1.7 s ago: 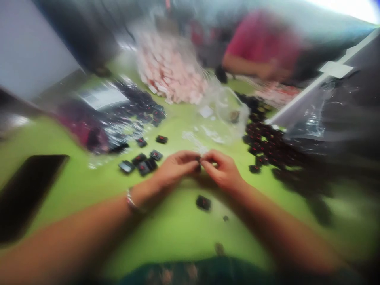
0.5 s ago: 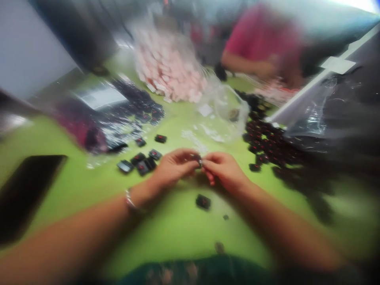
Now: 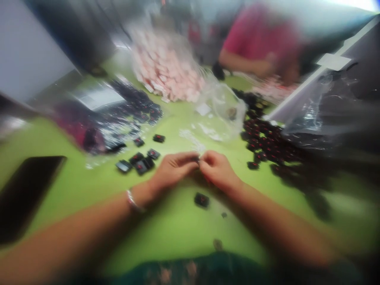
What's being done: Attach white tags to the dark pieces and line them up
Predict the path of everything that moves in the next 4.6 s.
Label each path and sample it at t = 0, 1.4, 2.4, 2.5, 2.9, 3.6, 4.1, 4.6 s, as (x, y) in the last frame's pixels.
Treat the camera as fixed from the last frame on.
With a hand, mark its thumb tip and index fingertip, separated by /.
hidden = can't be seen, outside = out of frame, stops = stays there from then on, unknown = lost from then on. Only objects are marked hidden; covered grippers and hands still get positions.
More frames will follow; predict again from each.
small black piece with red mark: (198, 161) (200, 162) (198, 162) (198, 165) (201, 195) stops
small black piece with red mark: (159, 138) (159, 138) (159, 138) (159, 138) (166, 143) (179, 154) (192, 156) (195, 160)
left hand: (198, 165)/(199, 155) (201, 169)/(204, 159) (202, 168)/(202, 155) (197, 164)/(195, 150) (165, 144)/(169, 144) (182, 157)/(183, 153) (196, 160)/(196, 152) (196, 162)/(200, 152)
right hand: (201, 164)/(204, 167) (204, 165)/(207, 168) (200, 159)/(206, 168) (199, 163)/(204, 170) (204, 177)/(210, 183) (210, 156)/(208, 157) (207, 153)/(207, 156) (200, 158)/(201, 161)

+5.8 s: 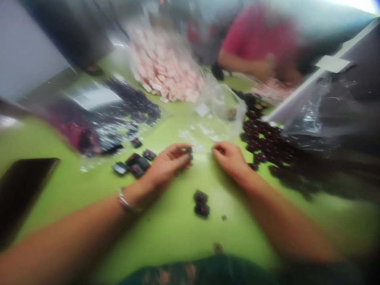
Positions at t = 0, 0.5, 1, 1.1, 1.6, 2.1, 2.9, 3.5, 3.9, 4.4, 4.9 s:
small black piece with red mark: (190, 154) (193, 159) (195, 162) (195, 162) (197, 164) (197, 162) (197, 164) (196, 162) (197, 163) stops
left hand: (192, 156)/(190, 148) (195, 160)/(195, 152) (197, 165)/(199, 156) (196, 165)/(199, 155) (197, 168)/(199, 158) (196, 165)/(199, 153) (197, 166)/(200, 156) (198, 165)/(198, 155) (198, 166)/(201, 156) (199, 166)/(201, 155) (199, 168)/(201, 158)
right hand: (216, 150)/(214, 152) (214, 156)/(212, 160) (200, 159)/(201, 162) (201, 159)/(202, 162) (196, 162)/(202, 164) (198, 161)/(203, 167) (199, 163)/(204, 168) (199, 163)/(203, 166) (199, 161)/(204, 166) (199, 159)/(203, 166) (202, 165)/(206, 167)

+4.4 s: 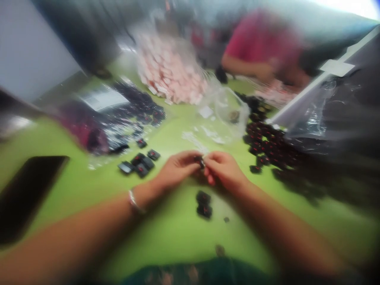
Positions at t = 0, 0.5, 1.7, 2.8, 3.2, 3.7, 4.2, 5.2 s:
small black piece with red mark: (201, 163) (201, 165) (200, 196) stops
small black piece with red mark: (153, 155) (153, 155) (178, 158) (195, 161) (196, 161) (195, 163) (199, 163) (200, 162)
left hand: (202, 166)/(204, 156) (202, 169)/(204, 159) (175, 154)/(187, 141) (198, 161)/(202, 156) (198, 162)/(202, 156) (198, 162)/(203, 159) (199, 166)/(202, 160) (200, 165)/(202, 161)
right hand: (202, 160)/(206, 167) (205, 166)/(209, 168) (213, 155)/(210, 157) (203, 160)/(203, 162) (201, 162)/(201, 165) (201, 163)/(201, 167) (197, 167)/(206, 168) (199, 166)/(207, 172)

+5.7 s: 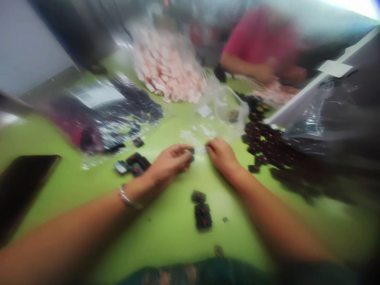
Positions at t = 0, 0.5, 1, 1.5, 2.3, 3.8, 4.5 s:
small black piece with red mark: (191, 155) (193, 159) (196, 161) stops
left hand: (194, 154)/(193, 149) (195, 157)/(196, 153) (197, 160)/(200, 155) (197, 161)/(199, 156) (197, 163)/(198, 155) (198, 166)/(198, 159) (198, 164)/(196, 156)
right hand: (208, 147)/(205, 149) (211, 148)/(211, 153) (200, 158)/(199, 161) (200, 161)/(200, 163) (198, 161)/(202, 166) (199, 163)/(203, 168) (199, 164)/(202, 168)

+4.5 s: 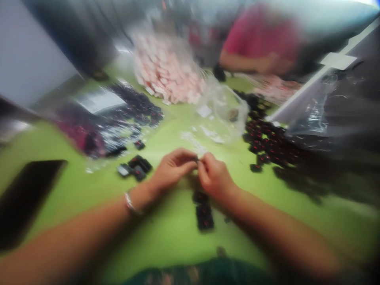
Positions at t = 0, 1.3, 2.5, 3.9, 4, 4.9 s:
small black piece with red mark: (197, 162) (198, 164) (200, 163) (220, 189) stops
small black piece with red mark: (145, 165) (145, 165) (145, 165) (180, 170) (190, 169) (194, 162)
small black piece with red mark: (135, 162) (135, 162) (135, 162) (171, 160) (176, 155) (167, 145)
small black piece with red mark: (139, 173) (139, 173) (139, 173) (166, 167) (170, 160) hidden
left hand: (197, 165)/(196, 157) (198, 166)/(197, 158) (200, 167)/(199, 160) (166, 172)/(166, 158) (170, 164)/(173, 150) (197, 160)/(198, 156)
right hand: (199, 165)/(203, 169) (199, 161)/(202, 166) (200, 166)/(204, 166) (213, 158)/(212, 162) (219, 151)/(216, 153) (210, 152)/(211, 156)

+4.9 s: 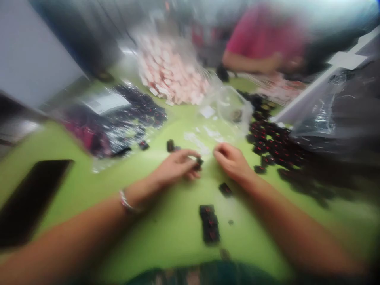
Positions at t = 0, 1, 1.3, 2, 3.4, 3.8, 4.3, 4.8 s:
small black piece with red mark: (198, 163) (198, 163) (198, 163) (200, 166) (186, 149) (194, 156) (192, 155) (195, 158)
left hand: (200, 161)/(201, 156) (199, 161)/(204, 158) (199, 161)/(204, 158) (200, 167)/(205, 164) (188, 148)/(187, 143) (196, 155)/(197, 150) (193, 153)/(194, 149) (196, 157)/(199, 153)
right hand: (214, 153)/(215, 157) (202, 164)/(203, 166) (202, 164)/(203, 166) (198, 170)/(207, 168) (214, 161)/(213, 163) (213, 165)/(212, 169) (212, 164)/(210, 166) (211, 162)/(210, 166)

